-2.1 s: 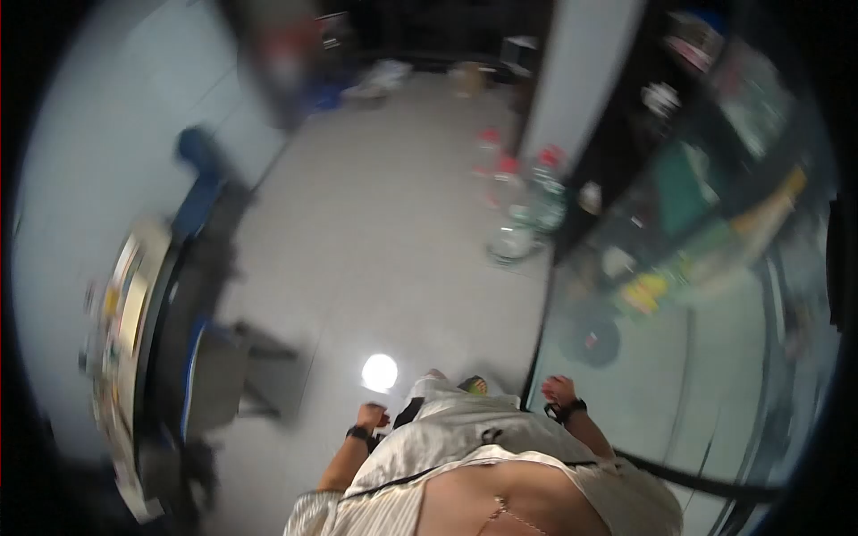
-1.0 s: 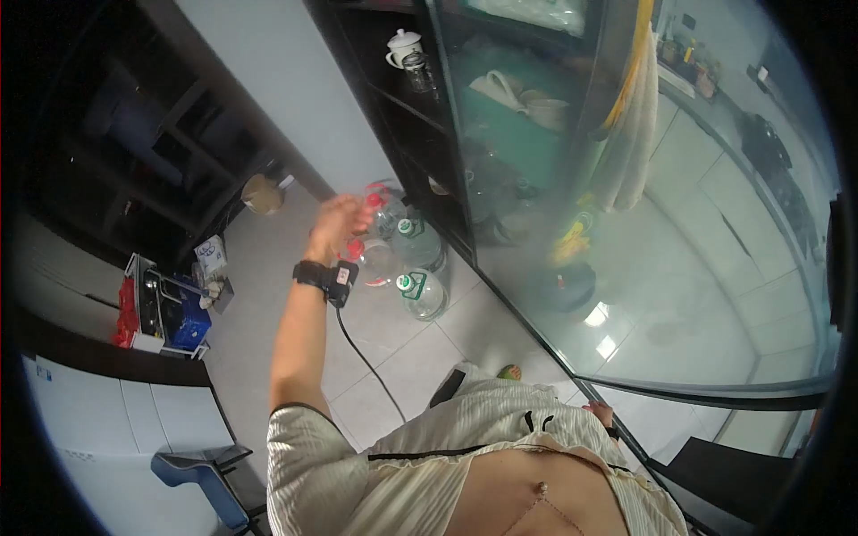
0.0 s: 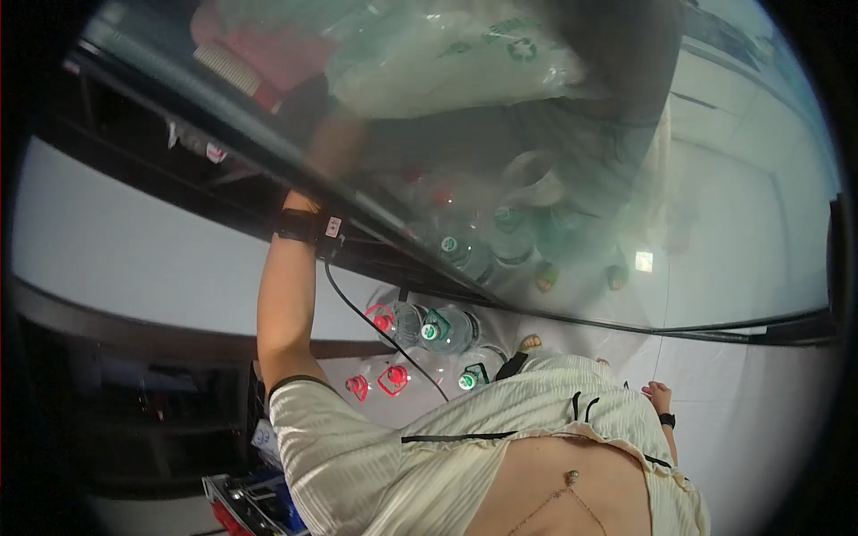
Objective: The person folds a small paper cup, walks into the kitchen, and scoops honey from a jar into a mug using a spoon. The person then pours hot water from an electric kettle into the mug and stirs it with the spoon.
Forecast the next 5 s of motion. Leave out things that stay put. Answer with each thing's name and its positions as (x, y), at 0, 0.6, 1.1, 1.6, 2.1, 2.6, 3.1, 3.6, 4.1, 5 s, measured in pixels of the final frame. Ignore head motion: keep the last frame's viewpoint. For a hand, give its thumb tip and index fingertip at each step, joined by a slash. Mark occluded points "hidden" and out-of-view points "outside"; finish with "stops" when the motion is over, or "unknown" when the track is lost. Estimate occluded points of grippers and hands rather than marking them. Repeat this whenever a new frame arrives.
white ceramic mug: hidden hidden hidden hidden hidden (406, 375) (731, 461) (797, 412) (810, 359) (803, 257)
left hand: (347, 143)/(348, 129) (351, 143)/(353, 124) (396, 88)/(401, 68) (365, 144)/(370, 121) (287, 209)/(287, 195) (382, 385)/(376, 368) (723, 472)/(749, 445) (803, 393)/(794, 402) (809, 356)/(802, 368) (802, 262)/(800, 279)
right hand: (652, 381)/(649, 382) (648, 425)/(646, 426) (641, 427)/(639, 428) (646, 422)/(644, 423) (643, 419)/(642, 419) (661, 420)/(659, 419) (719, 480)/(737, 443) (797, 422)/(796, 404) (807, 376)/(811, 354) (810, 280)/(806, 279)

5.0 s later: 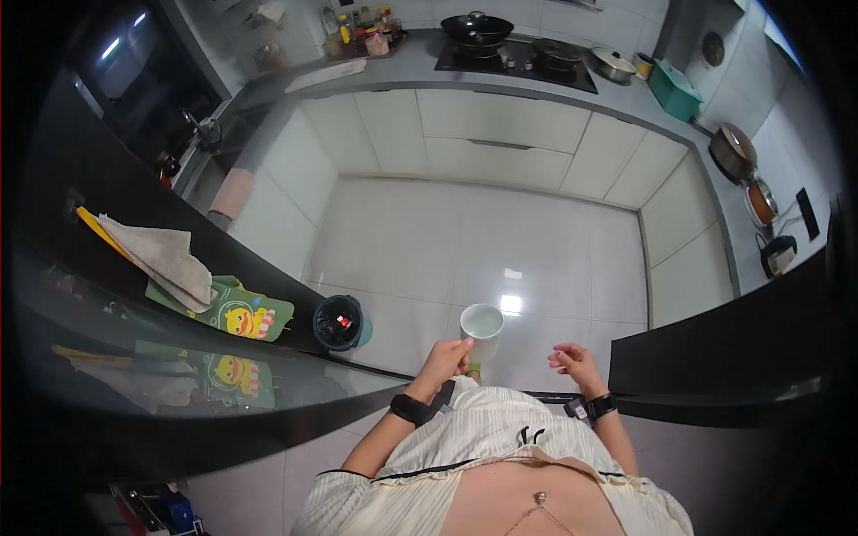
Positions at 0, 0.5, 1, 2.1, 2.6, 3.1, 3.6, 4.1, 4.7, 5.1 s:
white ceramic mug: (481, 330) (399, 298) (333, 259) (305, 117) (313, 68) stops
left hand: (471, 338)/(466, 361) (393, 308)/(400, 330) (329, 267)/(342, 279) (299, 119)/(299, 128) (307, 71)/(309, 76) (315, 66)/(318, 71) (315, 69)/(318, 73) (263, 38)/(264, 34) (266, 40)/(272, 37) (266, 43)/(269, 41)
right hand: (558, 352)/(553, 350) (482, 280)/(480, 283) (414, 167)/(415, 173) (339, 108)/(341, 113) (358, 67)/(359, 72) (373, 66)/(375, 71) (358, 72)/(360, 76) (350, 71)/(352, 75) stops

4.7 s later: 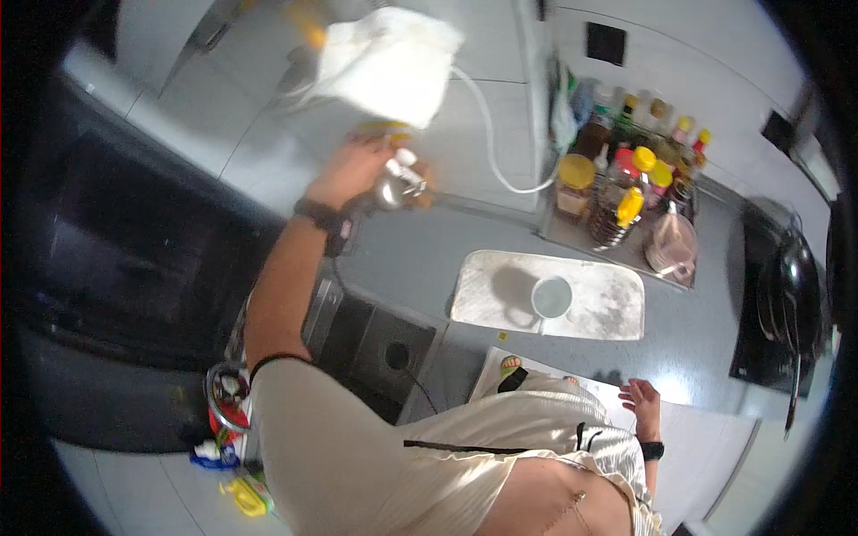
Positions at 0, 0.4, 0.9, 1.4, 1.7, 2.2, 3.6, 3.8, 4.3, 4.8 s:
long metal spoon: hidden (395, 173) (378, 171) (266, 176) (455, 362) (601, 393) (570, 309) (569, 310) (565, 310) (562, 311)
clear honey jar: (231, 386) (231, 386) (231, 386) (231, 386) (231, 386) (231, 386) (226, 391) (232, 385) (232, 388) (240, 422)
yellow jar lid: (211, 391) (211, 391) (211, 391) (211, 391) (211, 391) (211, 391) (210, 390) (215, 385) (214, 385) (220, 425)
left hand: (373, 165)/(392, 153) (375, 174)/(384, 167) (359, 165)/(363, 161) (220, 220)/(218, 220) (442, 378)/(436, 374) (502, 451)/(501, 451) (224, 394)/(212, 397) (230, 384)/(211, 393) (229, 378)/(217, 382) (241, 425)/(234, 423)
right hand: (633, 383)/(630, 381) (631, 378)/(627, 376) (628, 380)/(624, 379) (634, 367)/(632, 365) (607, 398)/(605, 369) (608, 390)/(602, 399) (568, 309)/(569, 313) (571, 306)/(571, 310) (557, 317)/(554, 319) (547, 316)/(549, 318)

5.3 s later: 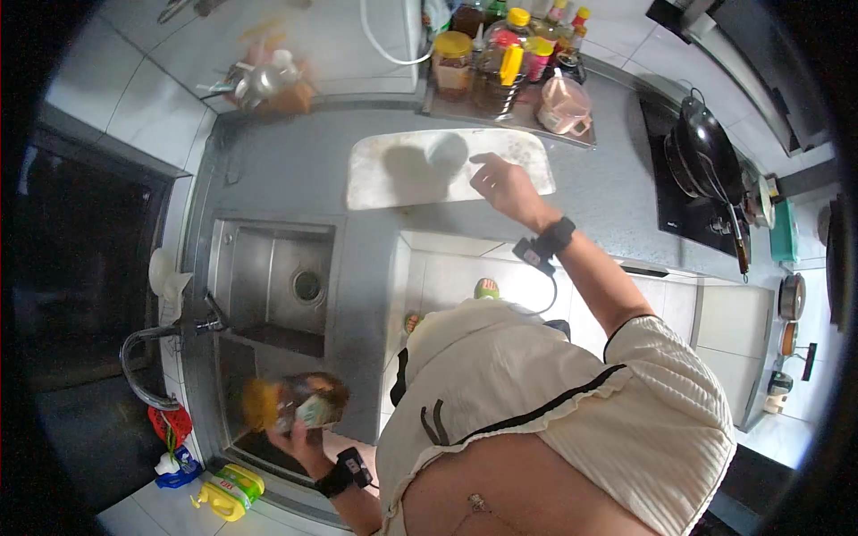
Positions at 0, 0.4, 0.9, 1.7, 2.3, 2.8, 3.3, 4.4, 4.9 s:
clear honey jar: (303, 402) (539, 280) (566, 221) (530, 246) (488, 229) (481, 242) (482, 240) (458, 239) (425, 242)
yellow jar lid: (260, 403) (605, 236) (638, 179) (603, 195) (527, 189) (520, 210) (511, 210) (537, 165) (538, 167)
left hand: (297, 422)/(268, 403) (555, 296)/(538, 232) (546, 211)/(522, 189) (513, 254)/(528, 223) (504, 253)/(470, 194) (497, 265)/(468, 207) (495, 266)/(467, 208) (473, 269)/(437, 213) (449, 270)/(400, 219)
right hand: (478, 184)/(474, 162) (562, 279)/(548, 230) (611, 176)/(605, 165) (585, 213)/(562, 187) (520, 219)/(507, 177) (521, 242)/(496, 203) (518, 243)/(496, 200) (527, 180)/(538, 157) (445, 188)/(442, 175)

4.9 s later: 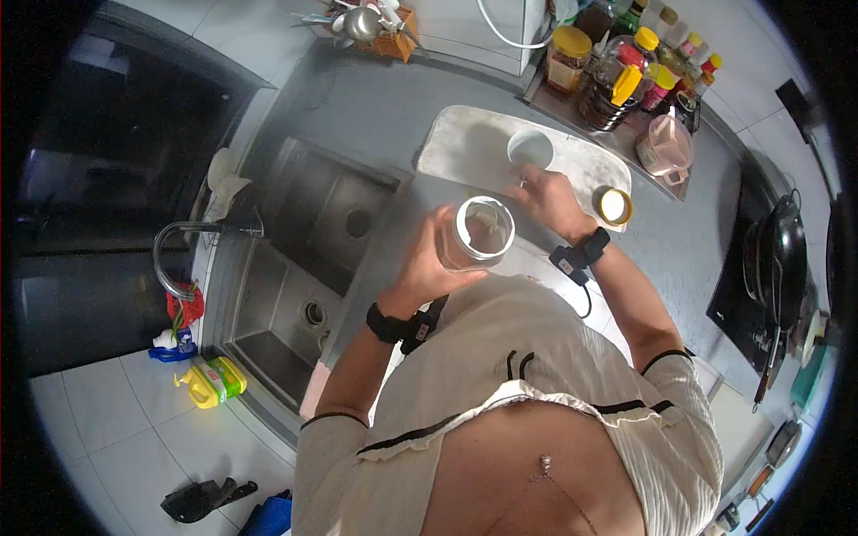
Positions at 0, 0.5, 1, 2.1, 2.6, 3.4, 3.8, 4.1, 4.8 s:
long metal spoon: (523, 176) (603, 180) (563, 251) (568, 196) (569, 174) (586, 153) (565, 151) (553, 152) (564, 152)
clear honey jar: (473, 236) (471, 228) (507, 233) (497, 198) (499, 176) (482, 162) (485, 157) (471, 154) (507, 225)
left hand: (483, 274)/(455, 206) (474, 261)/(446, 196) (506, 261)/(487, 190) (500, 228)/(472, 166) (498, 209)/(470, 147) (485, 194)/(458, 137) (493, 193)/(461, 136) (491, 191)/(458, 138) (522, 272)/(486, 189)
right hand: (513, 190)/(515, 175) (644, 201)/(633, 195) (593, 284)/(585, 271) (619, 185)/(592, 193) (618, 166)/(592, 172) (635, 151)/(612, 154) (588, 141)/(576, 151) (564, 143)/(559, 147) (610, 214)/(613, 183)

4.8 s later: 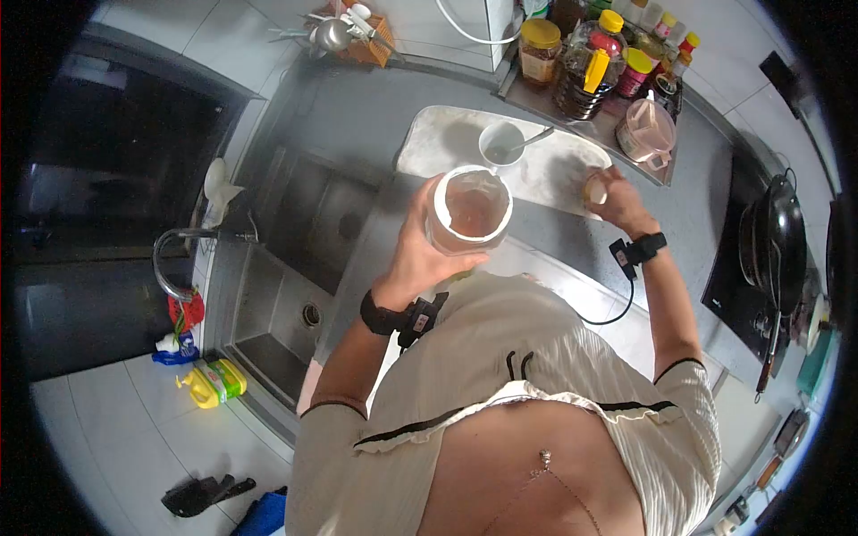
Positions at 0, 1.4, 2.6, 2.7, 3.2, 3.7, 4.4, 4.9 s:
clear honey jar: (466, 213) (589, 275) (575, 283) (572, 284) (556, 293) (588, 302) (253, 330) (183, 288)
yellow jar lid: (595, 190) (639, 298) (625, 328) (619, 331) (595, 338) (631, 333) (216, 332) (161, 289)
left hand: (485, 259)/(444, 180) (575, 311)/(583, 238) (563, 322)/(563, 249) (563, 323)/(563, 249) (549, 327)/(547, 258) (583, 332)/(580, 260) (262, 324)/(242, 318) (183, 278)/(172, 295)
right hand: (588, 202)/(590, 170) (616, 310)/(626, 248) (607, 326)/(615, 255) (602, 331)/(605, 268) (587, 334)/(579, 279) (608, 321)/(605, 286) (583, 231)/(579, 222) (504, 235)/(506, 234)

